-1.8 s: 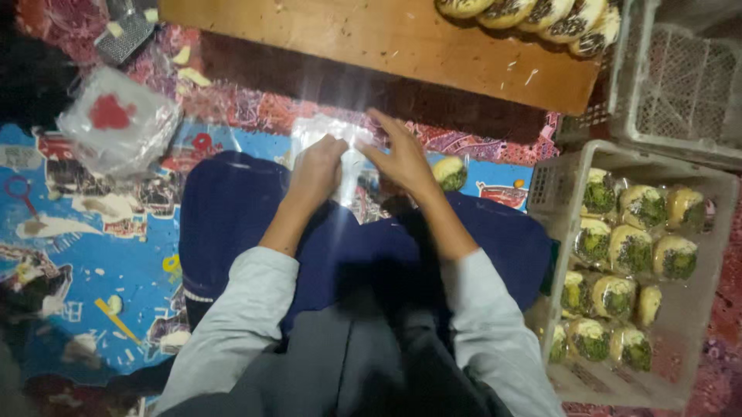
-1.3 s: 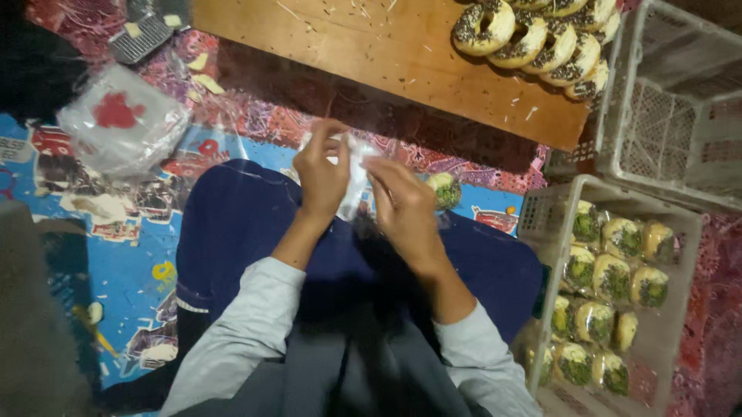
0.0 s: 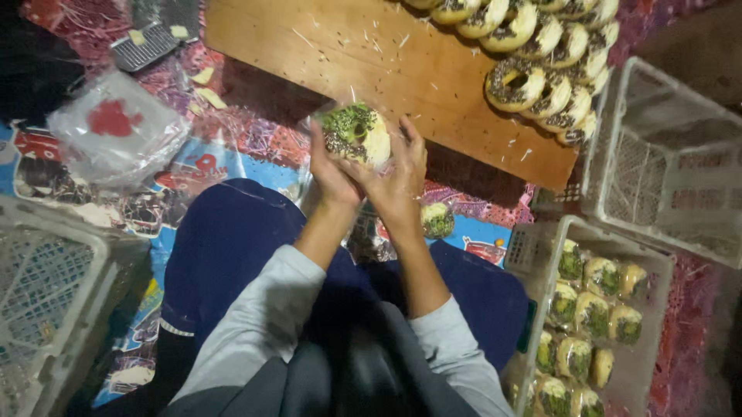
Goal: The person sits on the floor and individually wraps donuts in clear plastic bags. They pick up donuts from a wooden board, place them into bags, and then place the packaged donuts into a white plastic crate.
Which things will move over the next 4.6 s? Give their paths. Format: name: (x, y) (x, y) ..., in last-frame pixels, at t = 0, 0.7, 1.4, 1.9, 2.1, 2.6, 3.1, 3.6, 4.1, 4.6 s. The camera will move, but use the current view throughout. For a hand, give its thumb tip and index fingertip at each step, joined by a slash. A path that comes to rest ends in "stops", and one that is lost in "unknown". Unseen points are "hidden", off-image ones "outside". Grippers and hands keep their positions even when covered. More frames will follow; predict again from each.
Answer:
sprinkled donut: (357, 136) (251, 290) (248, 276) (264, 276) (257, 253) (269, 240) (449, 211) (426, 210) (436, 205) (444, 209)
clear bag with green logo: (350, 130) (264, 261) (264, 254) (270, 264) (261, 239) (269, 233) (446, 210) (424, 209) (434, 204) (442, 209)
clear bag with green logo: hidden hidden hidden hidden hidden hidden hidden (339, 206) (339, 206) (357, 195)
left hand: (321, 124)/(350, 103) (232, 255)/(242, 249) (227, 271)/(228, 251) (226, 247)/(245, 241) (216, 260)/(223, 262) (253, 266)/(255, 273) (347, 184)/(351, 163) (429, 215)/(423, 203) (443, 208)/(438, 191) (340, 188)/(344, 183)
right hand: (354, 161)/(392, 117) (267, 264)/(275, 259) (304, 250)/(298, 222) (290, 248)/(281, 237) (293, 241)/(288, 244) (325, 235)/(329, 228) (478, 206)/(476, 206) (448, 229)/(447, 227) (476, 206)/(490, 197) (442, 197)/(469, 182)

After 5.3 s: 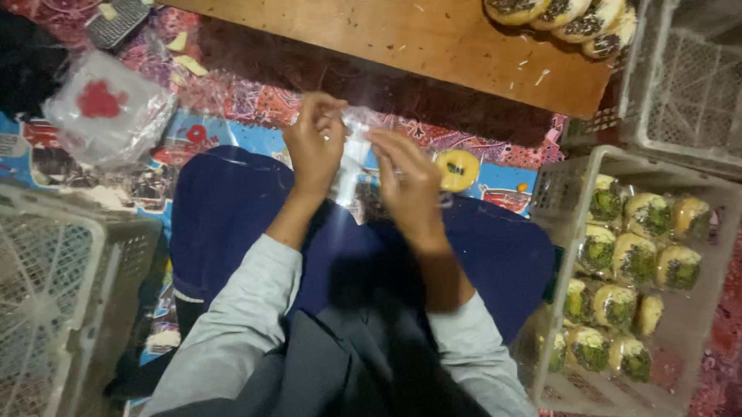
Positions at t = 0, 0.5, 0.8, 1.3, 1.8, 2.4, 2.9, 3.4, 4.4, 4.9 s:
sprinkled donut: (516, 6) (516, 6) outside (398, 71) (373, 86) (190, 252) (206, 248) (234, 249) (337, 178) (395, 159)
clear bag with green logo: (354, 151) (431, 77) (384, 30) (391, 36) (361, 81) (165, 254) (185, 254) (225, 246) (336, 178) (395, 159)
left hand: (342, 118)/(339, 100) (394, 55)/(387, 38) (342, 20)/(359, 18) (320, 41)/(365, 23) (389, 154)/(380, 130) (172, 218)/(180, 210) (187, 234)/(193, 224) (167, 221)/(205, 207) (279, 215)/(276, 209) (340, 177)/(335, 161)
right hand: (371, 136)/(379, 105) (441, 90)/(447, 69) (501, 42)/outside (398, 120)/(435, 66) (378, 127)/(415, 71) (220, 227)/(224, 218) (263, 182)/(248, 151) (274, 218)/(263, 203) (359, 173)/(355, 166) (429, 165)/(444, 155)

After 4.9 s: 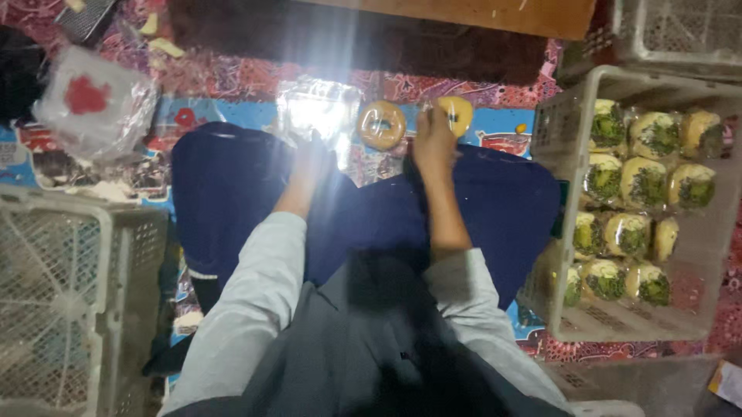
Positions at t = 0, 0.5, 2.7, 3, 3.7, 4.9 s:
white crate of wrapped donuts: (638, 203) (638, 203) (639, 298) (684, 282) stops
white plastic crate: (684, 29) hidden outside outside outside outside
left hand: (332, 149)/(324, 133) (340, 130)/(322, 103) (621, 70)/(615, 81) (608, 82)/(601, 79) (582, 79)/(581, 69) (607, 26)/outside
right hand: (420, 122)/(435, 108) (460, 144)/(474, 128) (635, 330)/(642, 326) (693, 213)/outside (635, 85)/(632, 69) (638, 68)/(649, 55)

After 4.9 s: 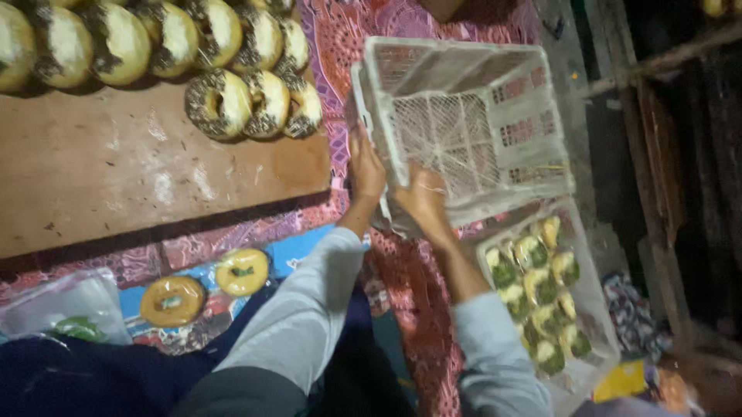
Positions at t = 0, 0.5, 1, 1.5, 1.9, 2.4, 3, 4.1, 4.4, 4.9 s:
sprinkled donut: (241, 271) (241, 271) (241, 271) (241, 271) (241, 271) (241, 271) (253, 331) outside hidden hidden
sprinkled donut: (172, 301) (172, 301) (172, 301) (172, 301) (172, 301) (172, 301) (185, 380) outside hidden hidden
clear bag with green logo: (241, 271) (241, 271) (241, 271) (241, 271) (241, 271) (241, 271) (253, 331) outside hidden hidden
clear bag with green logo: (172, 301) (172, 301) (172, 301) (172, 301) (172, 301) (172, 301) (185, 380) outside hidden hidden
clear bag with green logo: (67, 313) (67, 313) (67, 313) (67, 313) (67, 313) (67, 313) (67, 313) (67, 313) (67, 313) (131, 372)
white plastic crate: (464, 127) (640, 220) (480, 394) (428, 363) (453, 352) (468, 351) (478, 356) (478, 356) (484, 356) (456, 348)
white plastic crate: (369, 145) (478, 161) stops
left hand: (371, 146)/(360, 121) (455, 329)/(434, 242) outside outside/(363, 394) (378, 360)/(391, 362) (179, 345)/(163, 342) (210, 351)/(193, 334) outside (164, 407)/(158, 402) (108, 371)/(111, 369)
right hand: (402, 185)/(409, 169) (613, 408)/(624, 384) outside outside (407, 380)/(415, 368) (351, 329)/(373, 309) (253, 328)/(262, 307) outside outside (311, 413)/(324, 384)

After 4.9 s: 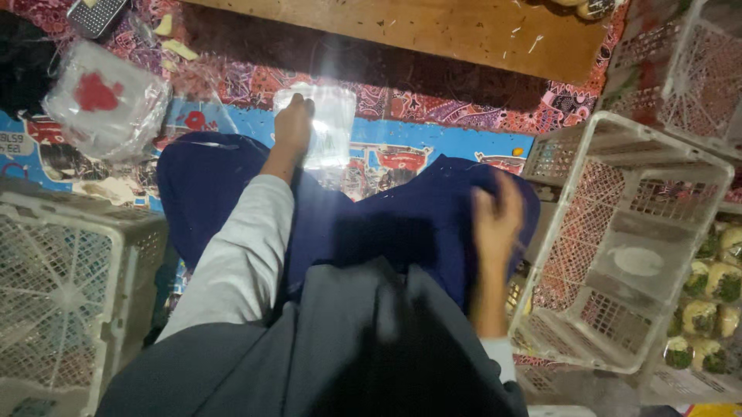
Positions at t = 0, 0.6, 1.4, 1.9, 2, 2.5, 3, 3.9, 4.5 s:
sprinkled donut: outside outside outside outside (429, 0) (393, 24) outside (266, 92) (197, 215)
clear bag with green logo: (320, 125) (313, 105) outside outside outside outside outside (245, 87) (158, 212)
left hand: (309, 113)/(311, 113) (299, 87)/(283, 53) outside outside outside outside (372, 21)/outside (310, 132)/(310, 114) (210, 175)/(216, 168)
right hand: (478, 197)/(497, 178) (335, 101)/(338, 78) outside (471, 32)/outside (415, 49)/outside (382, 63)/(419, 11) (376, 44)/outside (308, 115)/(299, 85) (202, 190)/(182, 174)

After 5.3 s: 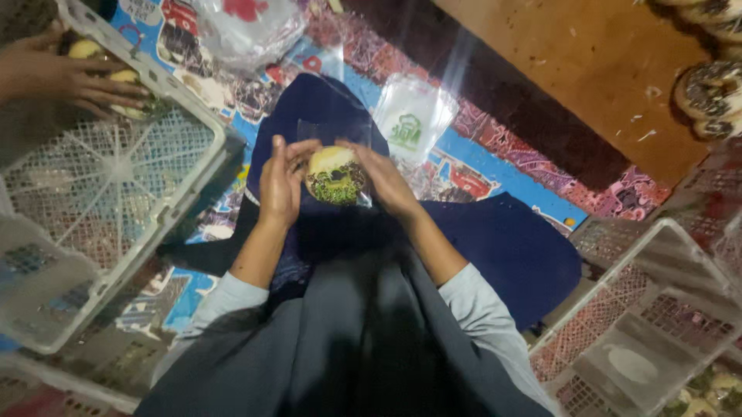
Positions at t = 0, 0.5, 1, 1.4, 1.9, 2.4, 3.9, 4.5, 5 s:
sprinkled donut: (335, 175) (339, 146) (471, 151) (504, 139) (504, 139) (504, 139) hidden hidden hidden
sprinkled donut: (710, 90) (710, 90) (710, 90) (710, 90) (710, 90) (710, 90) (527, 89) (524, 93) (542, 65)
clear bag with green logo: (335, 169) (337, 145) (471, 151) (504, 139) (504, 139) (504, 139) hidden hidden hidden
clear bag with green logo: (412, 122) (412, 122) (412, 122) (428, 116) (539, 102) (571, 50) (515, 13) (510, 31) (566, 59)
left hand: (281, 137)/(317, 141) (301, 150)/(300, 167) (406, 113)/(413, 92) (437, 125)/(435, 106) (497, 122)/(516, 112) (544, 13)/(545, 6) (470, 20)/(507, 21) (505, 46)/(503, 38) (539, 123)/(504, 65)
right hand: (357, 153)/(339, 147) (363, 147)/(366, 162) (479, 145)/(484, 143) (442, 112)/(448, 106) (505, 117)/(525, 83) (641, 95)/(713, 79) (510, 119)/(560, 74) (507, 122)/(563, 83) (520, 98)/(578, 65)

